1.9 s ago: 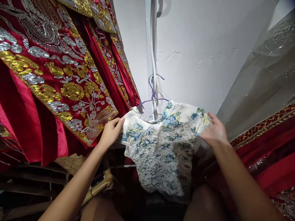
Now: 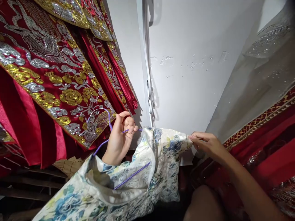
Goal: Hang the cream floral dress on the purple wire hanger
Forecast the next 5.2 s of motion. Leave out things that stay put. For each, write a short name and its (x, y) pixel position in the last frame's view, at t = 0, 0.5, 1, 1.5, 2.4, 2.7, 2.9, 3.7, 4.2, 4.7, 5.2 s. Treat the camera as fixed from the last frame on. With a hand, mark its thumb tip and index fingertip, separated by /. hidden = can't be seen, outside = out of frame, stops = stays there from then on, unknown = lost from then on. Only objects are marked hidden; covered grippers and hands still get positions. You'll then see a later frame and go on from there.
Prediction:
cream floral dress: (136, 187) (131, 189) (146, 147) (146, 144) (156, 141) (160, 141) (158, 142) (155, 143) (155, 143) (153, 139) (152, 140)
purple wire hanger: (118, 136) (132, 132) (153, 96) (153, 105) stops
left hand: (118, 111)/(128, 115) (141, 107)/(154, 110) (133, 147)/(136, 142) (144, 168)/(142, 159) (153, 172)/(153, 172) (159, 172)/(160, 170) (158, 170)/(159, 170) (159, 175)/(159, 175) (160, 175)/(160, 177) (160, 176)/(160, 178) (163, 178)/(162, 182)
right hand: (190, 135)/(194, 146) (165, 148)/(159, 124) (176, 118)/(179, 97) (163, 165)/(164, 164) (164, 169)/(163, 179) (161, 173)/(166, 188) (159, 170)/(159, 183) (163, 166)/(163, 170) (163, 168)/(162, 171) (162, 149)/(162, 151) (158, 127)/(158, 129)

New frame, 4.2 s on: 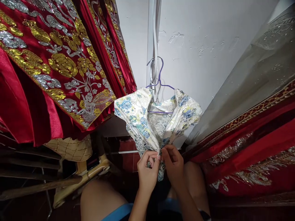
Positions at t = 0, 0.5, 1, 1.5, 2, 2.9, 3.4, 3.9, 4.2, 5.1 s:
cream floral dress: (156, 128) (154, 124) (153, 124) (155, 128) (161, 125) (159, 127) (156, 122) (161, 125) (169, 125) (159, 157)
left hand: (159, 156)/(158, 157) (159, 157)/(159, 159) (162, 158)/(160, 162) (167, 162)/(166, 166) (164, 103)/(164, 102) (165, 101)/(165, 106) (145, 90)/(144, 92) (121, 123)/(120, 123) (146, 132)/(145, 132) (163, 149)/(165, 151)
right hand: (163, 149)/(162, 152) (164, 132)/(163, 134) (162, 111)/(161, 113) (169, 93)/(168, 95) (169, 102)/(167, 103) (167, 104)/(167, 107) (163, 122)/(167, 126) (164, 140)/(164, 148) (177, 142)/(175, 149) (167, 159)/(156, 144)

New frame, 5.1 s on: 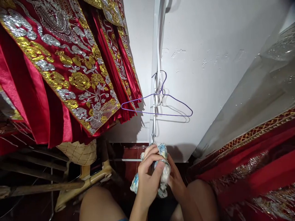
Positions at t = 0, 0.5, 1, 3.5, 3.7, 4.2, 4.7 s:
cream floral dress: (159, 169) (154, 171) (151, 153) (156, 136) (154, 138) (162, 141) (166, 145)
left hand: (163, 161)/(165, 163) (154, 163)/(151, 166) (131, 150)/(127, 155) (122, 107)/(124, 111) (116, 106)/(120, 109) (122, 118)/(123, 113) (128, 122)/(129, 113)
right hand: (167, 172)/(157, 154) (164, 143)/(163, 142) (163, 119)/(161, 121) (186, 128)/(179, 124) (195, 120)/(192, 116) unknown

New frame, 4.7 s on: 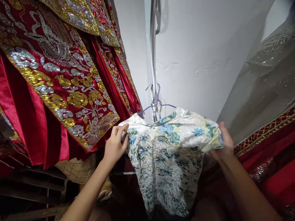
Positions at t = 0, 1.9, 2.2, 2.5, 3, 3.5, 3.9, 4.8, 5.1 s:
cream floral dress: (167, 157) (151, 162) (147, 160) (146, 160) (149, 157) (164, 149) (158, 153) (160, 149) (158, 145)
right hand: (218, 121)/(203, 121) (176, 180)/(171, 185) (165, 173)/(167, 180) (160, 175)/(165, 180) (174, 173)/(174, 176) (169, 175)/(169, 181) (167, 142)/(168, 147) (163, 124)/(162, 126) (157, 132)/(156, 133)

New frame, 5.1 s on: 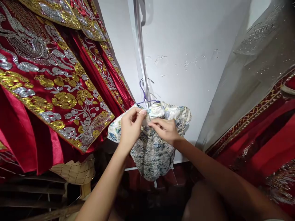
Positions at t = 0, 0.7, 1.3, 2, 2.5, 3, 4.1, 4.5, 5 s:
cream floral dress: (152, 140) (157, 147) (167, 162) (158, 184) (153, 156) (154, 152) (164, 140) (161, 146) (161, 136)
purple wire hanger: (146, 101) (146, 101) (146, 101) (146, 101) (146, 101) (146, 101) (144, 103) (145, 103) (141, 98)
left hand: (147, 111)/(147, 116) (121, 144)/(120, 146) (147, 155)/(151, 152) (153, 165)/(157, 162) (128, 169)/(128, 179) (114, 146)/(118, 147) (125, 111)/(123, 112) (124, 115)/(122, 121) (119, 128)/(121, 129)
right hand: (151, 127)/(150, 129) (159, 149)/(158, 154) (176, 157)/(177, 164) (151, 187)/(150, 178) (156, 117)/(156, 118) (165, 122)/(173, 127) unknown

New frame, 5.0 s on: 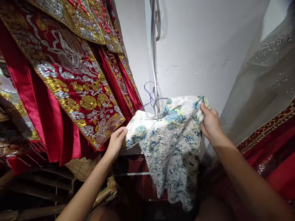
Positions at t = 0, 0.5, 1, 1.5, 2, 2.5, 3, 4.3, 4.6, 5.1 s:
cream floral dress: (170, 141) (131, 176) (134, 191) (151, 144) (160, 152) (159, 149) (156, 149) (153, 146) (154, 149) (159, 146)
purple wire hanger: (153, 103) (116, 148) (138, 154) (170, 100) (161, 108) stops
left hand: (130, 130)/(131, 131) (140, 134)/(140, 140) (159, 156)/(157, 150) unknown

